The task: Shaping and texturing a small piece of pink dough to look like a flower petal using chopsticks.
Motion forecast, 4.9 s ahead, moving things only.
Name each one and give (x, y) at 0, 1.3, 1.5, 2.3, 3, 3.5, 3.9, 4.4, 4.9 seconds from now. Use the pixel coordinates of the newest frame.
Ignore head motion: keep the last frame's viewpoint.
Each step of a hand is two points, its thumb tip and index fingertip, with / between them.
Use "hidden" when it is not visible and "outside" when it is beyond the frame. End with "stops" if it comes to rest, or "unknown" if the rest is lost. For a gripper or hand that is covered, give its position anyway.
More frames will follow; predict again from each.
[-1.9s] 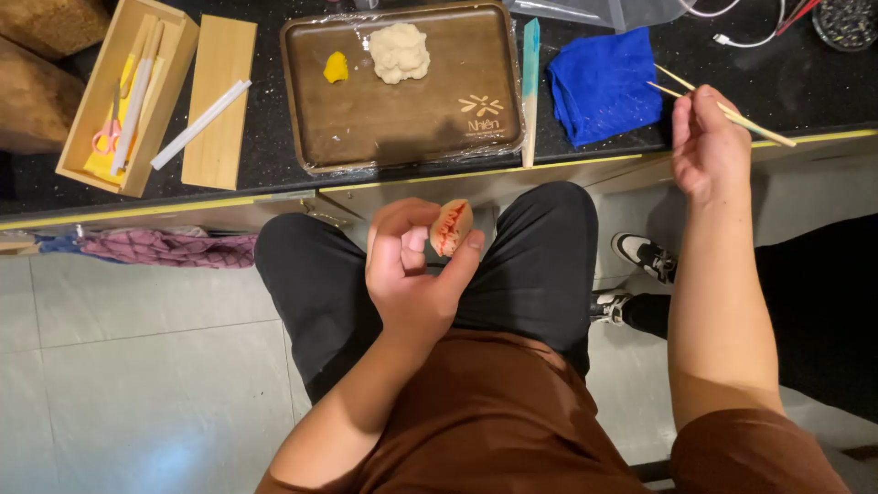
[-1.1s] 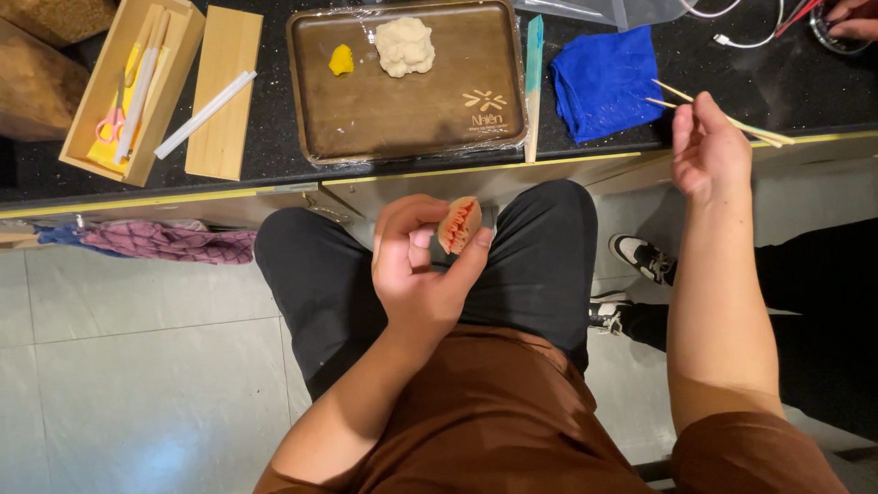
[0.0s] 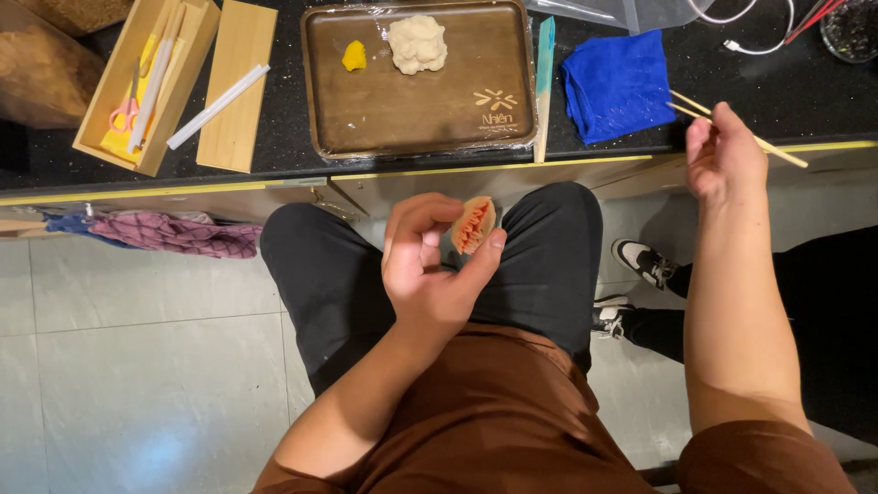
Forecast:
pink and cream dough flower: (473, 225) (470, 225) (472, 227) (512, 316) (404, 210) (424, 205) (470, 195) (521, 212) (520, 219)
pair of wooden chopsticks: (738, 132) (722, 151) (723, 155) (523, 212) (523, 67) (532, 82) (681, 153) (691, 279) (684, 295)
left hand: (495, 235)/(461, 216) (493, 234)/(458, 215) (493, 234)/(458, 215) (537, 346)/(498, 294) (435, 220)/(392, 192) (456, 212)/(411, 187) (491, 201)/(454, 181) (549, 221)/(507, 195) (547, 225)/(503, 203)
right hand: (720, 103)/(718, 115) (717, 124)/(712, 124) (714, 127)/(707, 132) (489, 238)/(475, 223) (484, 91)/(486, 90) (496, 103)/(498, 102) (658, 119)/(648, 120) (682, 266)/(673, 242) (670, 285)/(659, 251)

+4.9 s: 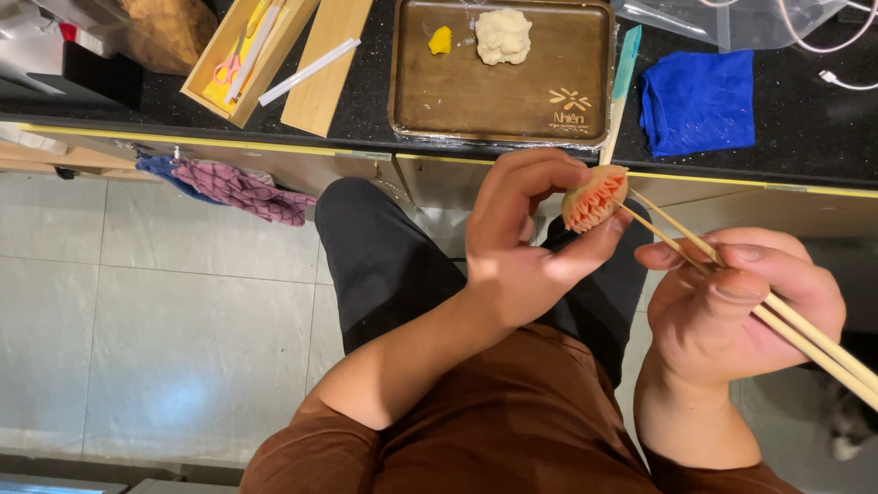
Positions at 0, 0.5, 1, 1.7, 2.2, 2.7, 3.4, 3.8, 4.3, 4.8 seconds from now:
pink and cream dough flower: (594, 198) (592, 197) (590, 197) (590, 201) (589, 200) (562, 188) (549, 191) (544, 193) stops
pair of wooden chopsticks: (752, 295) (746, 298) (748, 299) (742, 297) (740, 298) (731, 272) (723, 266) (711, 266) (706, 263) (703, 263)
left hand: (619, 208)/(582, 178) (618, 209)/(581, 179) (613, 213)/(578, 180) (615, 215)/(575, 183) (613, 219)/(572, 184) (585, 202)/(546, 175) (574, 199)/(532, 182) (571, 203)/(524, 192) stops
right hand: (741, 280)/(729, 252) (724, 276)/(720, 253) (747, 288)/(744, 266) (727, 281)/(723, 260) (708, 276)/(713, 259) (679, 231)/(674, 249) (715, 238)/(700, 237) (698, 230)/(669, 237) (687, 223)/(659, 225) (684, 225)/(656, 230)

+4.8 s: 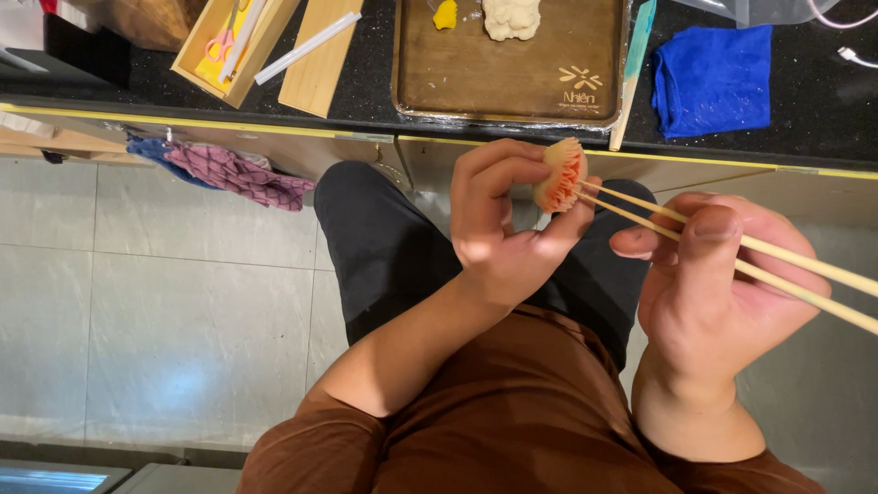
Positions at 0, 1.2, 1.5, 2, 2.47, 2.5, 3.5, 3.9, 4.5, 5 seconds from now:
pair of wooden chopsticks: (730, 248) (729, 252) (729, 255) (729, 260) (730, 255) (730, 255) (722, 260) (720, 266) (719, 267) (723, 256)
left hand: (590, 184)/(542, 176) (590, 194)/(543, 180) (592, 195)/(541, 181) (597, 200)/(545, 186) (601, 204)/(547, 188) (601, 204)/(547, 187) (594, 196)/(538, 185) stops
right hand: (714, 208)/(678, 214) (703, 208)/(668, 211) (704, 215)/(664, 213) (706, 214)/(664, 234) (711, 207)/(674, 219) (711, 205)/(674, 215) (724, 214)/(684, 232) (719, 222)/(682, 235) (713, 222)/(671, 239) (737, 224)/(711, 226)

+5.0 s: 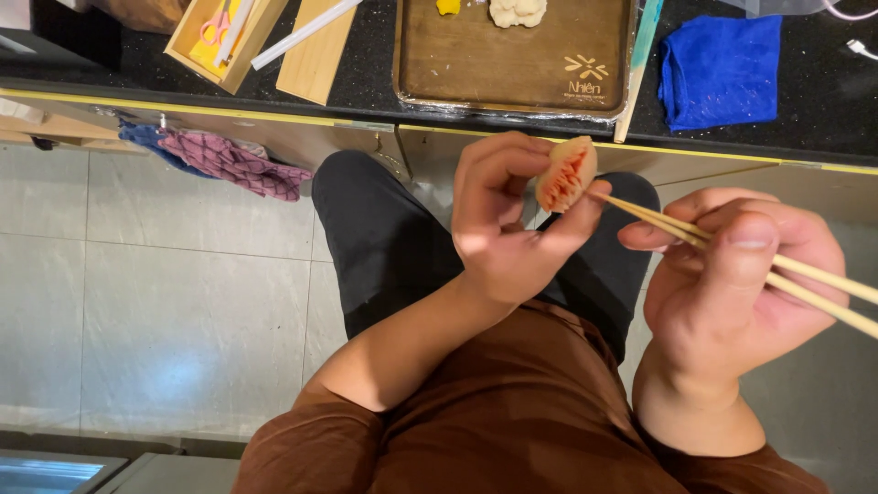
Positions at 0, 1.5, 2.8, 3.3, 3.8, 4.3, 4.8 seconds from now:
pink and cream dough flower: (567, 174) (582, 165) (589, 192) stops
pair of wooden chopsticks: (735, 252) (826, 115) (755, 297) (748, 296) (744, 299) (749, 296) (742, 292)
left hand: (600, 189)/(543, 169) (589, 179)/(570, 149) (608, 204)/(582, 171) (609, 204)/(580, 168) (603, 211)/(582, 172) (613, 210)/(581, 171) (613, 212)/(578, 173)
right hand: (752, 219)/(722, 221) (812, 73)/(782, 86) (743, 281)/(723, 242) (734, 277)/(710, 239) (722, 285)/(707, 246) (748, 289)/(734, 256) (733, 281)/(711, 252)

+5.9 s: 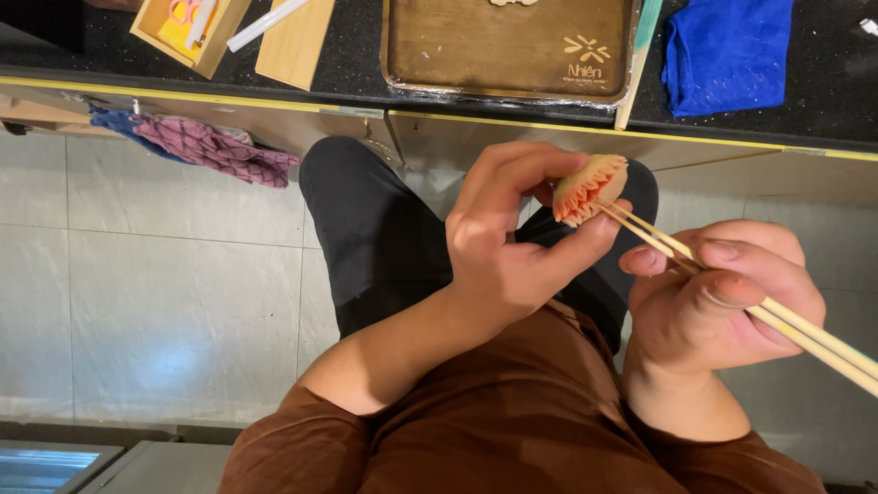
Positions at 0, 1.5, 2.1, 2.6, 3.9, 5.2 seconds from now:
pink and cream dough flower: (589, 189) (602, 238) (647, 304) (654, 316) (576, 113) (570, 125)
pair of wooden chopsticks: (738, 291) (761, 202) (636, 203) (610, 201) (759, 178) (760, 205)
left hand: (610, 209)/(576, 163) (630, 270)/(601, 213) (674, 329)/(657, 274) (670, 354)/(656, 278) (602, 123)/(562, 92) (593, 138)/(551, 112)
right hand: (732, 285)/(712, 251) (643, 172)/(634, 179) (573, 221)/(559, 205) (540, 214)/(542, 220) (771, 129)/(718, 158) (735, 147)/(674, 149)

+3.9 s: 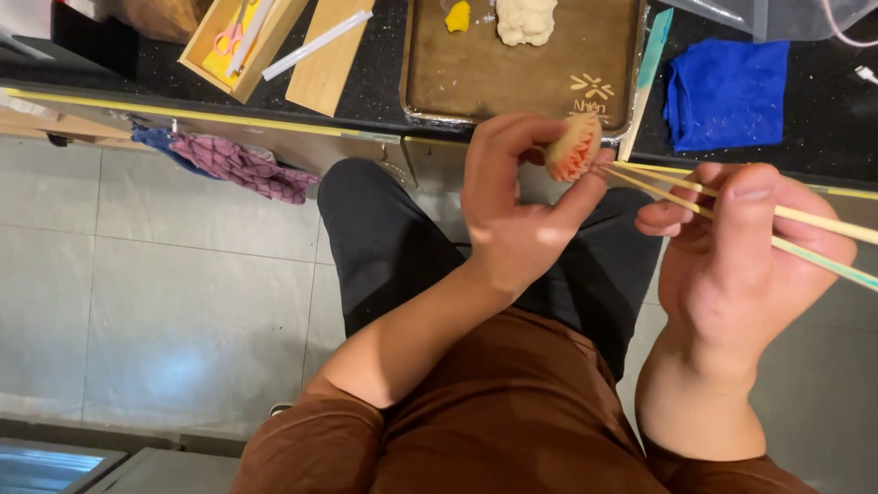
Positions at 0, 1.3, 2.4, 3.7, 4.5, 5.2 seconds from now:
pink and cream dough flower: (573, 148) (567, 159) (565, 168) (562, 176) (562, 180) (557, 174)
pair of wooden chopsticks: (741, 213) (741, 237) (737, 246) (743, 251) (743, 253) (737, 267)
left hand: (597, 158)/(560, 129) (589, 171)/(549, 147) (597, 178)/(545, 159) (591, 190)/(541, 169) (585, 197)/(540, 170) (584, 185)/(540, 162)
right hand: (749, 169)/(705, 193) (716, 184)/(665, 184) (697, 196)/(654, 199) (696, 192)/(651, 199) (697, 191)/(661, 187) (683, 192)/(649, 200)

